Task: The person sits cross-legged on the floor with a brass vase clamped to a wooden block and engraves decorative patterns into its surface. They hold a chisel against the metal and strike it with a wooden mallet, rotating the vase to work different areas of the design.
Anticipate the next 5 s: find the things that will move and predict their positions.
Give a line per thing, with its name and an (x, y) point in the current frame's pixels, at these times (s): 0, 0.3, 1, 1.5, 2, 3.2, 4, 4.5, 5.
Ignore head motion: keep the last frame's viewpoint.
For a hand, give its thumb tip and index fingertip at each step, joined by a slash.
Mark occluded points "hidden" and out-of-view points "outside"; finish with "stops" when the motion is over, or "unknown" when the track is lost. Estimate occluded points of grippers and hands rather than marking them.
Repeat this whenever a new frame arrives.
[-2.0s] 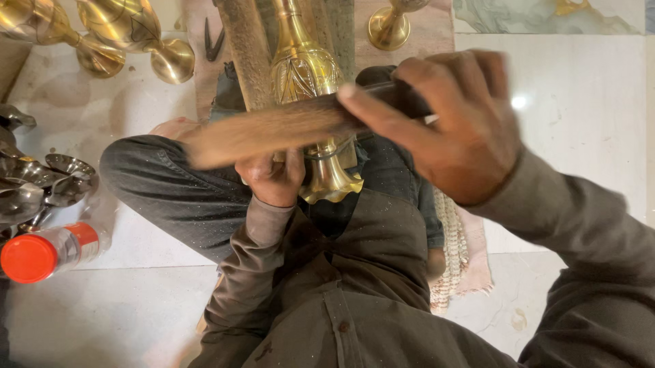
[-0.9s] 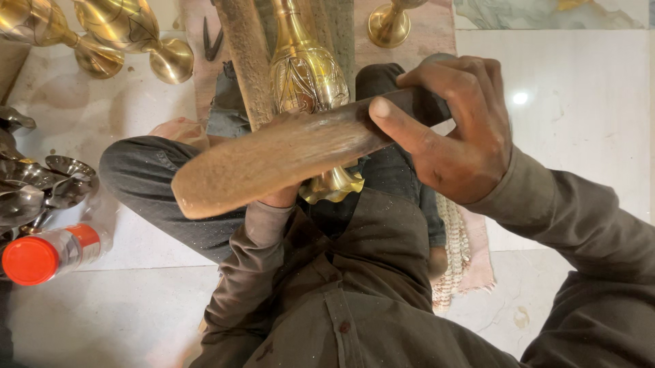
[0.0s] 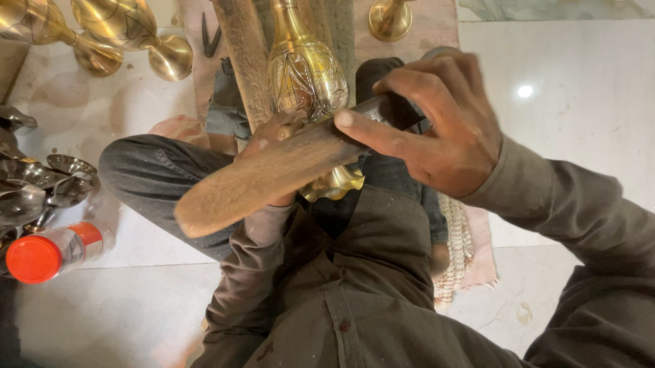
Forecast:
flat wooden mallet: (309, 155) (332, 123) (323, 144) (314, 162) (316, 149) (388, 98) (375, 113) (390, 112) (407, 96)
wooden-handled chisel: hidden hidden hidden (266, 105) (292, 77) (270, 76) (300, 85) (269, 83) (218, 86)
left hand: (290, 143)/(283, 125) (293, 141)/(279, 124) (299, 151)/(296, 128) (317, 168)/(310, 134) (308, 157)/(297, 123) (282, 115)/(260, 88) (308, 103)/(305, 70) (292, 104)/(285, 74) (240, 94)/(218, 74)
right hand: (377, 116)/(325, 126) (382, 110)/(346, 109) (384, 114)/(348, 120) (386, 116)/(337, 130) (385, 116)/(344, 119) (399, 143)/(414, 97) (394, 156)/(399, 115) (386, 159)/(406, 116) (392, 153)/(406, 120)

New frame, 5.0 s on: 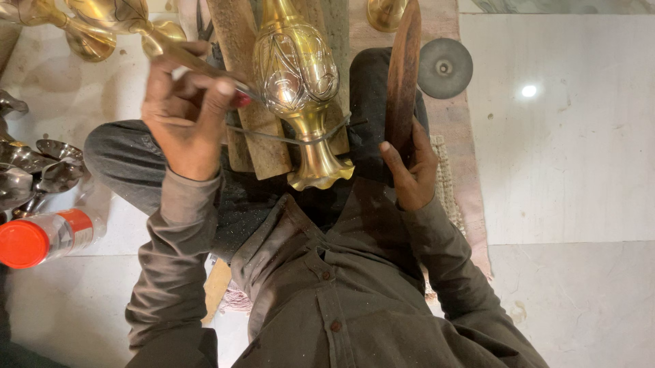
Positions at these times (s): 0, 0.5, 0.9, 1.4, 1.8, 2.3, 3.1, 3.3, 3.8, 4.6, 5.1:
flat wooden mallet: (402, 87) (361, 76) (377, 79) (302, 133) (299, 158) (317, 158) (341, 120) (343, 121) (349, 137) (386, 91) (374, 94)
wooden-handled chisel: (205, 70) (285, 110) (290, 117) (288, 116) (287, 116) (290, 120) hidden hidden hidden (289, 111) (341, 103)
left hand: (228, 79)/(205, 56) (296, 110)/(281, 93) (290, 112)/(285, 97) (287, 131)/(282, 105) (290, 125)/(282, 104) (301, 133)/(294, 106) (298, 124)/(299, 102) (286, 125)/(289, 112) (307, 140)/(292, 110) (293, 101)/(297, 83) (312, 112)/(356, 90)
right hand: (386, 145)/(402, 112) (404, 118)/(407, 83) (428, 86)/(388, 64) (383, 112)/(326, 117) (376, 117)/(337, 131) (384, 126)/(343, 133) (400, 107)/(368, 107) (397, 111)/(370, 101) (421, 112)/(386, 111) (429, 129)/(425, 89) (403, 137)/(408, 93)

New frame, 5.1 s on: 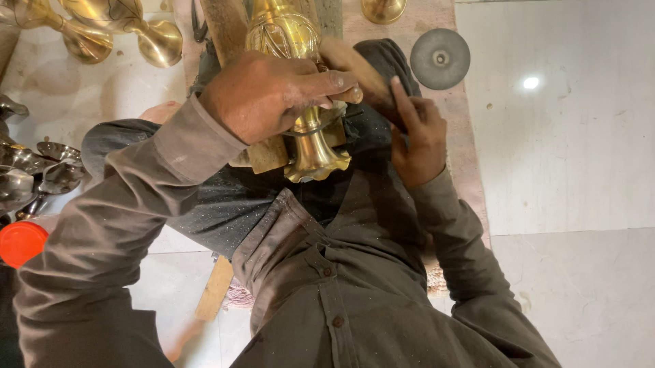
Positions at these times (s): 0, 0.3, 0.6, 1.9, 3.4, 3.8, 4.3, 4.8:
flat wooden mallet: (370, 86) (452, 95) (408, 108) (427, 114) (404, 114) (502, 125) (416, 121) (421, 123)
left hand: (308, 105)/(351, 80) (315, 107)/(355, 80) (317, 107)/(359, 86) (318, 105)/(362, 78) (312, 100)/(362, 86) (309, 107)/(364, 85) (310, 105)/(364, 91) (317, 104)/(364, 93)
right hand: (401, 129)/(404, 83) (418, 124)/(450, 96) (419, 125)/(433, 105) (408, 132)/(447, 105) (409, 138)/(428, 115) (428, 143)/(480, 128) (410, 141)/(432, 124) (413, 144)/(436, 125)

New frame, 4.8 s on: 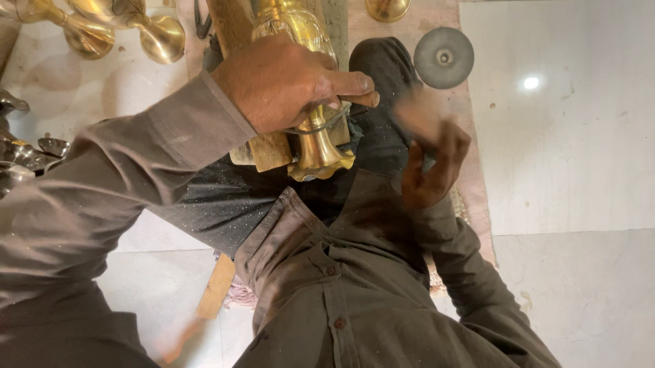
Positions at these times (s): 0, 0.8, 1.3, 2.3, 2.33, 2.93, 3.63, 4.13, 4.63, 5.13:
flat wooden mallet: (425, 123) (486, 128) (505, 129) (426, 98) (431, 101) (411, 61) outside outside (386, 21) (399, 32)
wooden-handled chisel: (348, 98) (347, 97) (348, 99) (330, 66) (318, 54) outside outside outside outside (327, 25)
engraved brass vase: (297, 35) (297, 35) (297, 35) (297, 35) (297, 35) (297, 35) outside outside outside outside
left hand: (321, 102)/(369, 91) (314, 99)/(368, 88) (333, 100)/(370, 91) (335, 81)/(356, 61) (330, 70)/(348, 49) outside outside outside outside (327, 45)/outside
right hand: (417, 144)/(440, 125) (423, 141)/(442, 117) (436, 145)/(479, 129) (415, 147)/(443, 107) (412, 147)/(439, 107) (372, 121)/(381, 95) (307, 49)/(318, 36) (329, 54)/(341, 41) (372, 68)/(376, 53) (395, 107)/(427, 59)

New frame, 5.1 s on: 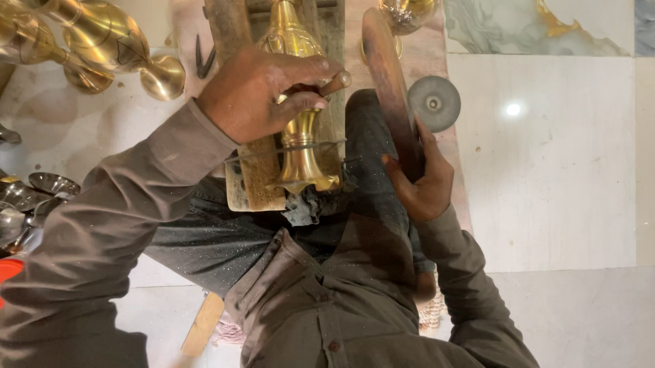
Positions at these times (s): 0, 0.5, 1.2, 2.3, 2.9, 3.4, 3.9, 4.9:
flat wooden mallet: (392, 90) (369, 102) (415, 88) (389, 89) (480, 87) (391, 91) (394, 86) (416, 80)
wooden-handled chisel: (325, 88) (330, 89) (335, 92) stops
left hand: (325, 104)/(341, 68) (324, 97)/(345, 72) (321, 100)/(347, 83) (331, 105)/(356, 83) (327, 106)/(358, 78) stops
right hand: (387, 156)/(418, 116) (385, 143)/(401, 124) (403, 122)/(417, 112) (399, 118)/(413, 110) (405, 119)/(417, 108) stops

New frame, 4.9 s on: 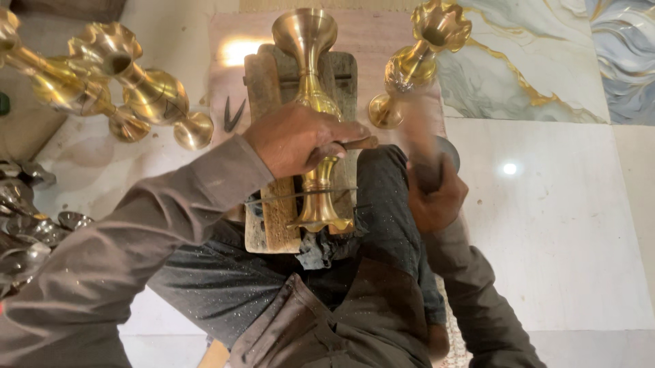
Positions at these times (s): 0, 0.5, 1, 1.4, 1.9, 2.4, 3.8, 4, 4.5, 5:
flat wooden mallet: (421, 138) (433, 144) (458, 149) (409, 132) (435, 141) (472, 137) (479, 123) (464, 130) (487, 124) (433, 132)
left hand: (341, 153)/(368, 135) (345, 153)/(363, 133) (345, 154)/(363, 134) (342, 152)/(357, 132) (343, 151)/(359, 129) (344, 151)/(360, 129) (342, 150)/(359, 123) stops
right hand: (412, 172)/(423, 161) (414, 169)/(427, 157) (418, 161)/(432, 145) (421, 166)/(426, 151) (421, 161)/(429, 148) (424, 158)/(431, 147) (423, 148)/(430, 141) (424, 151)/(436, 145) (422, 150)/(429, 141) (424, 155)/(433, 148)

